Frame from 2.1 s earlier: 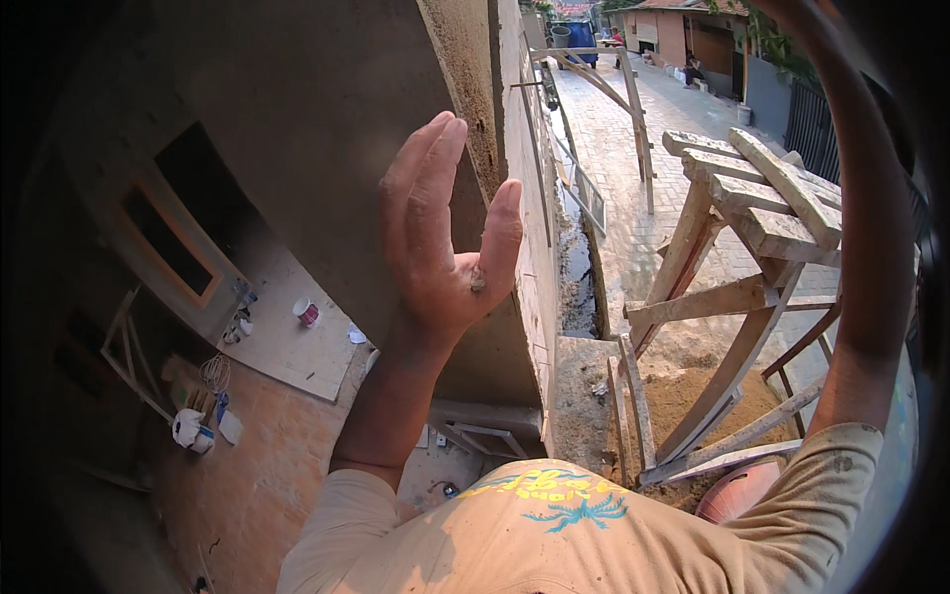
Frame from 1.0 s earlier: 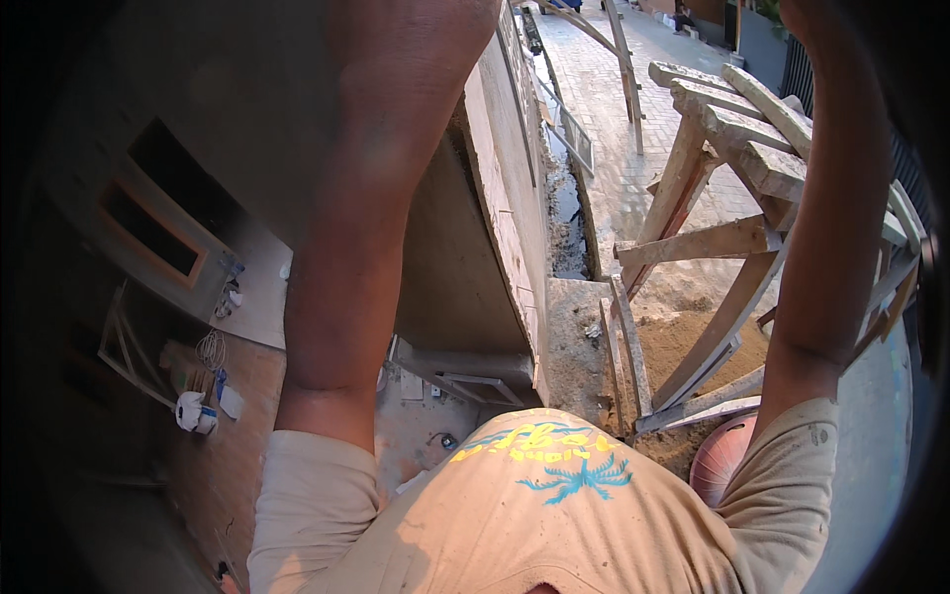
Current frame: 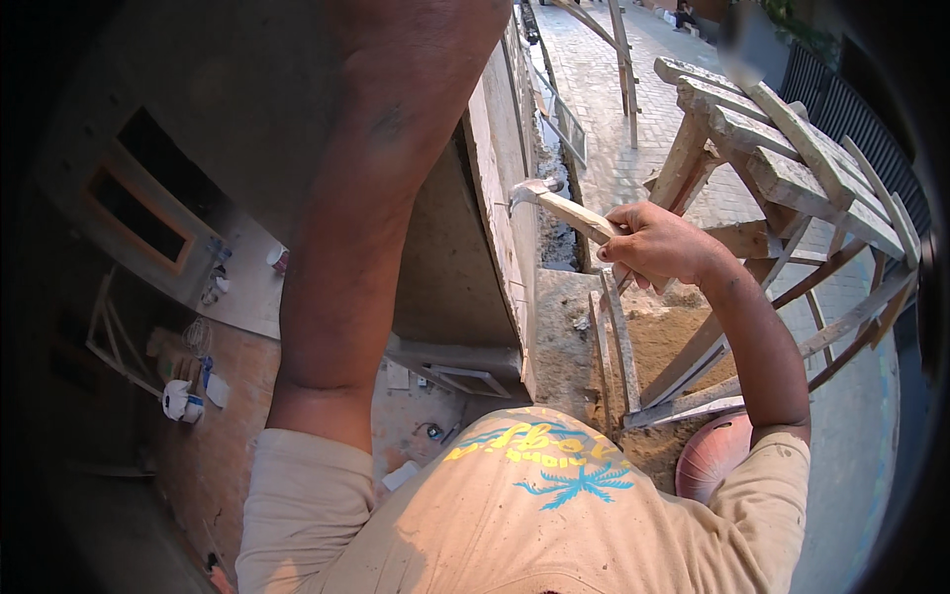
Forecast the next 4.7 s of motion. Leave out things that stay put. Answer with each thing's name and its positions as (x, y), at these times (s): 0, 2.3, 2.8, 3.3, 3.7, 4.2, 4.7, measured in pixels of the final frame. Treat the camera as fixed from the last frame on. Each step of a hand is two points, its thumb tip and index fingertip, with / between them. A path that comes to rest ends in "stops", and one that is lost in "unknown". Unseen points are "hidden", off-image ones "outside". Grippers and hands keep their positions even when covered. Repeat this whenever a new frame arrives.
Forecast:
claw hammer with wooden handle: (582, 218) (643, 251) (656, 211) (652, 335) (633, 390) (634, 420) (638, 431)
long plywood board with protruding nails: (494, 215) hidden hidden (542, 233) (320, 256) (195, 395) (226, 345)
right hand: (609, 254)/(609, 245) (710, 275)/(695, 251) (710, 253)/(703, 217) (683, 368)/(690, 351) (651, 407)/(658, 392) (643, 438)/(653, 429) (637, 455)/(653, 446)

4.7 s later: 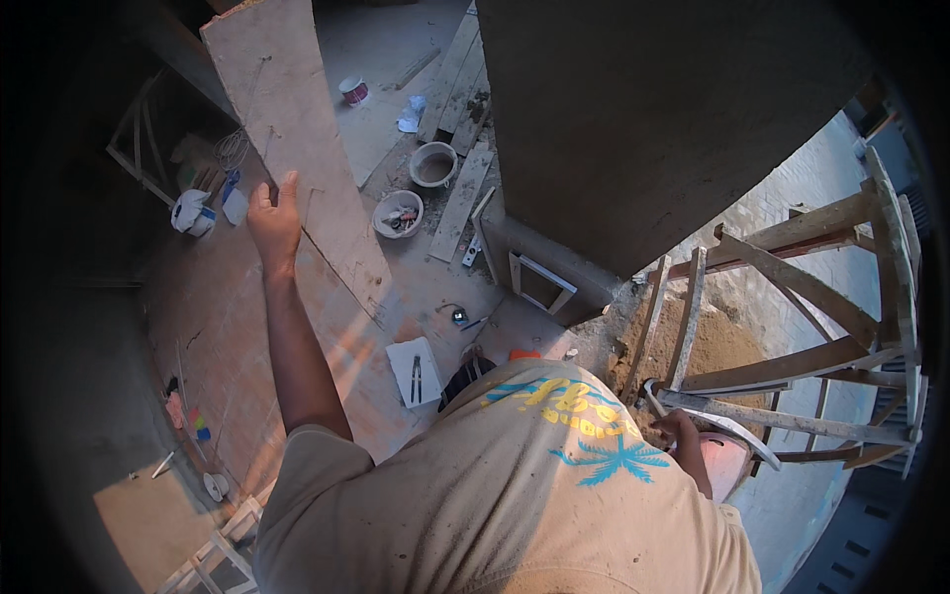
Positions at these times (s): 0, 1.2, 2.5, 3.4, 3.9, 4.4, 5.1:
claw hammer with wooden handle: (659, 408) hidden (550, 464) (578, 439) (586, 378) (597, 345) (591, 343)
long plywood board with protruding nails: (304, 148) (404, 132) (474, 156) hidden hidden hidden hidden
left hand: (293, 177)/(285, 184) (400, 160)/(393, 162) (465, 174)/(462, 167) (436, 204)/(420, 190) (577, 322)/(604, 314) (595, 294)/(592, 293) (595, 296)/(592, 294)
right hand: (651, 430)/(663, 429) (574, 491)/(584, 497) (541, 481)/(544, 487) (564, 445)/(561, 459) (577, 381)/(577, 382) (588, 339)/(577, 342) (582, 343)/(574, 345)

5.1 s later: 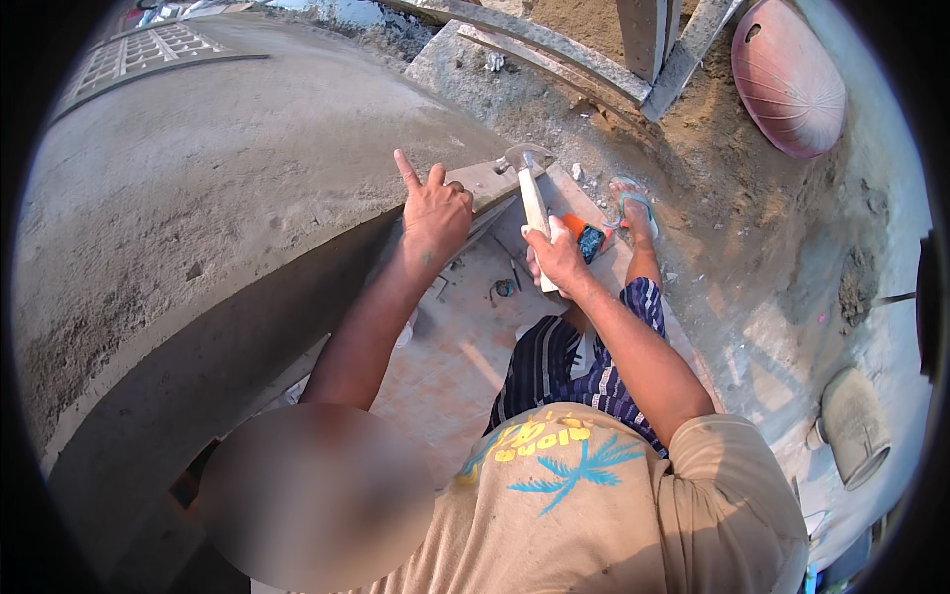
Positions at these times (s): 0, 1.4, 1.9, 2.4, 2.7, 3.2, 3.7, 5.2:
claw hammer with wooden handle: (534, 209) (638, 223) (598, 201) (557, 180) (552, 182) (554, 173) (585, 169) (552, 196)
left hand: (453, 208)/(456, 204) (550, 258)/(552, 246) (515, 190)/(513, 175) (517, 181)/(516, 177) (520, 181)/(519, 176) (516, 182)/(518, 176) (520, 176)/(519, 173) (543, 171)/(541, 160)
right hand: (526, 230)/(532, 233) (632, 233)/(634, 237) (591, 209)/(593, 211) (553, 188)/(553, 191) (550, 187)/(551, 191) (549, 183)/(550, 186) (575, 176)/(571, 181) (550, 208)/(552, 212)

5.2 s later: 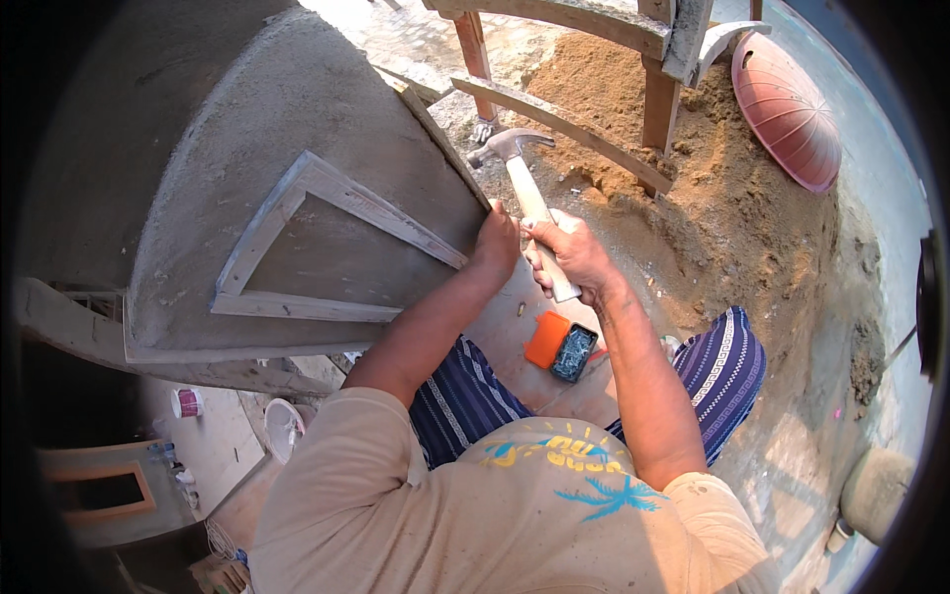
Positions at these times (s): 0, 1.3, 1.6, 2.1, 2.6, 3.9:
claw hammer with wooden handle: (530, 202) (582, 284) (586, 285) (582, 286) (578, 271) (550, 236)
left hand: (511, 238)/(510, 225) (570, 365)/(570, 363) (572, 364)/(569, 362) (573, 341)/(570, 335) (528, 218)/(527, 217) (454, 185)/(448, 178)
right hand: (526, 222)/(529, 236) (574, 296)/(580, 306) (579, 297)/(582, 308) (576, 295)/(575, 305) (571, 279)/(570, 288) (543, 247)/(536, 255)

